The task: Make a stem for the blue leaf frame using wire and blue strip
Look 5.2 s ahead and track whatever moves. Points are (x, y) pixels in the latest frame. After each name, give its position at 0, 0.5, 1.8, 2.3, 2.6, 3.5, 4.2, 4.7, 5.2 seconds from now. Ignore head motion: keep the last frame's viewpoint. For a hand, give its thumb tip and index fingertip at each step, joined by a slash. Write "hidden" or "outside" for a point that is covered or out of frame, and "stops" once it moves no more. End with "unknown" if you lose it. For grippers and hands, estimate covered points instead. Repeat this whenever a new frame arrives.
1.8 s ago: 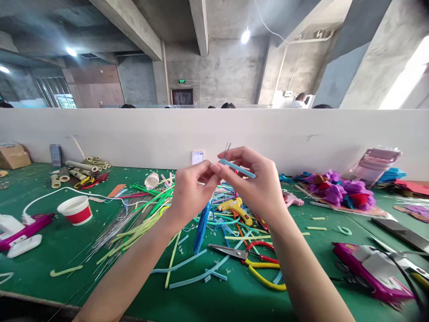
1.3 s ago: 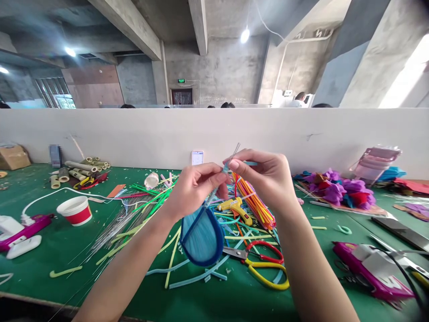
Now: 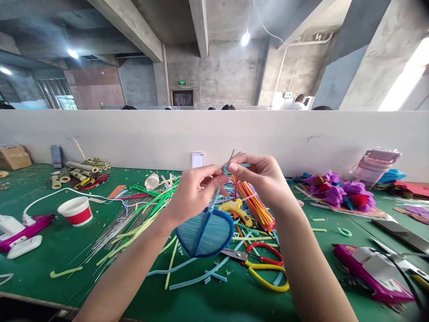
blue leaf frame with wire stem: (204, 232) (216, 236) (203, 233) (212, 260) (212, 233) (209, 243) (208, 242) (226, 229) (235, 225)
light blue pipe cleaner: (237, 166) (242, 166) (233, 166) (232, 168) (236, 168) (228, 173) (226, 175) (231, 171) (233, 173)
left hand: (232, 179)/(227, 186) (236, 180)/(231, 178) (227, 173)/(224, 180) (226, 175)/(229, 184) (230, 178)/(221, 178) (239, 180)/(229, 172) (233, 181)/(240, 191) (234, 177)/(225, 171) (261, 256)/(225, 190)
right hand: (226, 168)/(227, 170) (222, 166)/(227, 170) (223, 165)/(220, 167) (221, 167)/(224, 173) (226, 162)/(226, 169) (226, 166)/(228, 169) (229, 173)/(227, 172) (228, 160)/(232, 164) (233, 154)/(235, 161)

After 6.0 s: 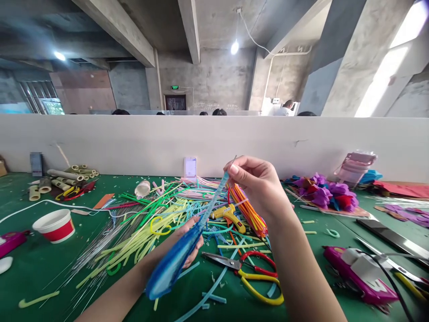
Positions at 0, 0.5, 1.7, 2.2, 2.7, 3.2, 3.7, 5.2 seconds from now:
blue leaf frame with wire stem: (176, 259) (192, 207) (187, 207) (180, 188) (195, 202) (190, 211) (192, 213) (165, 209)
light blue pipe cleaner: (221, 186) (241, 167) (233, 169) (232, 162) (233, 166) (232, 168) (232, 170) (166, 172)
left hand: (197, 222)/(207, 239) (185, 252)/(199, 246) (178, 212)/(183, 202) (156, 205)/(170, 198) (178, 206)/(179, 215) (177, 212)/(178, 209) (182, 228)/(178, 226) (172, 163)/(171, 165)
right hand: (227, 166)/(230, 170) (258, 145)/(264, 154) (248, 148)/(254, 155) (251, 147)/(254, 152) (249, 149)/(251, 152) (247, 150)/(248, 154) (245, 150)/(247, 154) (185, 209)/(182, 209)

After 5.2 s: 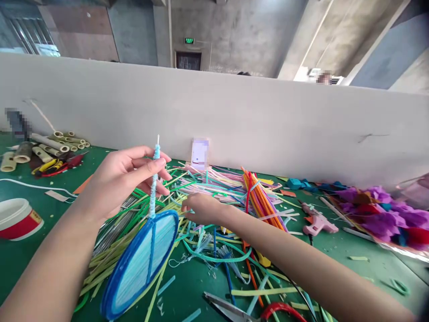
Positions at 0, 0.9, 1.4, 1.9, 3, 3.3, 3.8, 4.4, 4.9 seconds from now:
blue leaf frame with wire stem: (142, 262) (158, 178) (165, 214) (224, 191) (219, 194) (220, 196) (220, 193) (223, 200) (218, 194)
light blue pipe cleaner: (155, 177) (151, 164) hidden hidden hidden hidden hidden hidden hidden
light blue pipe cleaner: hidden (214, 140) (235, 156) (231, 168) (241, 170) (240, 168) (239, 170) (243, 169) (240, 171)
left hand: (166, 160)/(167, 161) (154, 140)/(162, 151) (193, 143)/(201, 158) (224, 148)/(221, 164) (226, 153)/(228, 160) (223, 157)/(229, 161) (226, 152)/(230, 164) (226, 157)/(232, 156) (224, 156)/(231, 167)
right hand: (185, 217)/(181, 214) (211, 140)/(207, 144) (238, 160)/(219, 166) (236, 174)/(235, 177) (241, 175)/(240, 183) (243, 173)/(243, 180) (237, 177)/(236, 185) (242, 177)/(244, 180) (241, 182)/(244, 184)

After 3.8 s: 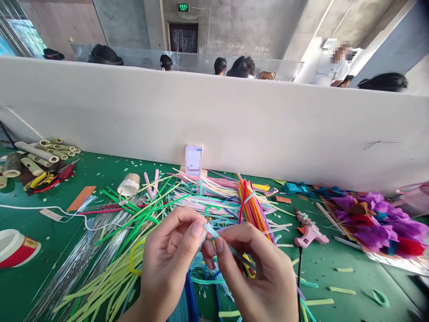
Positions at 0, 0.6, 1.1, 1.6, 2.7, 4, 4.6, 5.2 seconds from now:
blue leaf frame with wire stem: (186, 302) outside (182, 314) (176, 318) outside outside outside outside
light blue pipe cleaner: (219, 237) (221, 245) (217, 248) (216, 251) (210, 258) (223, 279) (218, 262) (244, 271)
left hand: (204, 221)/(208, 234) (202, 233)/(209, 230) (198, 236)/(207, 245) (202, 229)/(207, 242) (201, 237)/(200, 253) (208, 277)/(209, 277) (213, 254)/(201, 247) (210, 256)/(204, 257)
right hand: (218, 240)/(216, 251) (221, 248)/(221, 259) (220, 254)/(221, 265) (223, 254)/(216, 264) (221, 262)/(209, 268) (219, 286)/(203, 280) (227, 268)/(212, 276) (229, 275)/(210, 268)

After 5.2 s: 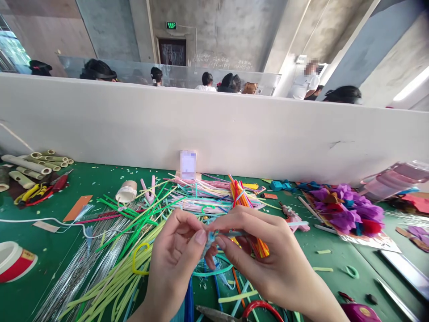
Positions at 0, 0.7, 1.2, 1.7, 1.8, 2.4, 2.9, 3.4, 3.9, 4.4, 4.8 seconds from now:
blue leaf frame with wire stem: (187, 302) (194, 288) (197, 282) (196, 270) (193, 271) (175, 272) (162, 290) (184, 290) (192, 277) (190, 266) (186, 296)
light blue pipe cleaner: (231, 234) (227, 235) (220, 232) (215, 233) (214, 234) (229, 194) (228, 205) (225, 228) (226, 245) (215, 224) (210, 225)
left hand: (207, 227)/(203, 232) (214, 241)/(218, 237) (211, 231)/(216, 230) (210, 227)/(212, 227) (209, 228)/(211, 229) (196, 190)/(194, 194) (196, 199)/(195, 200) (199, 228)/(201, 225) (204, 239)/(205, 247) (208, 229)/(213, 227) (202, 229)/(202, 221)
right hand: (222, 240)/(208, 234) (232, 232)/(221, 235) (228, 234)/(216, 236) (223, 232)/(214, 234) (220, 233)/(213, 235) (203, 194)/(195, 194) (205, 204)/(198, 206) (206, 229)/(203, 230) (208, 244)/(205, 253) (218, 222)/(216, 223) (207, 226)/(208, 231)

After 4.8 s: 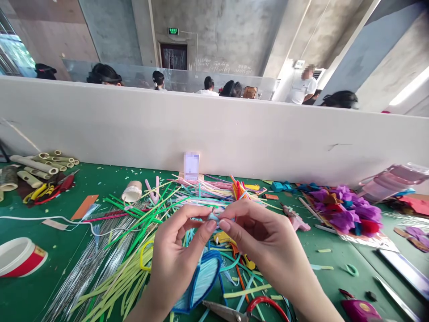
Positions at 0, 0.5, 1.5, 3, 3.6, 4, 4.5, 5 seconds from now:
blue leaf frame with wire stem: (203, 279) (207, 275) (203, 295) (197, 295) (163, 278) (207, 301) (186, 301) (215, 264)
light blue pipe cleaner: (221, 217) (220, 223) (224, 232) (237, 228) (242, 230) (241, 226) (241, 221) (232, 218)
left hand: (214, 222)/(213, 215) (204, 224)/(210, 220) (217, 219)/(208, 216) (218, 231)/(219, 226) (214, 229)/(226, 220) (223, 231)/(231, 230) (226, 225)/(222, 214) (215, 222)/(223, 225)
right hand: (219, 218)/(220, 223) (221, 225)/(213, 233) (219, 231)/(216, 235) (223, 227)/(224, 233) (233, 224)/(227, 230) (229, 226)/(224, 226) (230, 219)/(226, 220) (225, 213)/(219, 218)

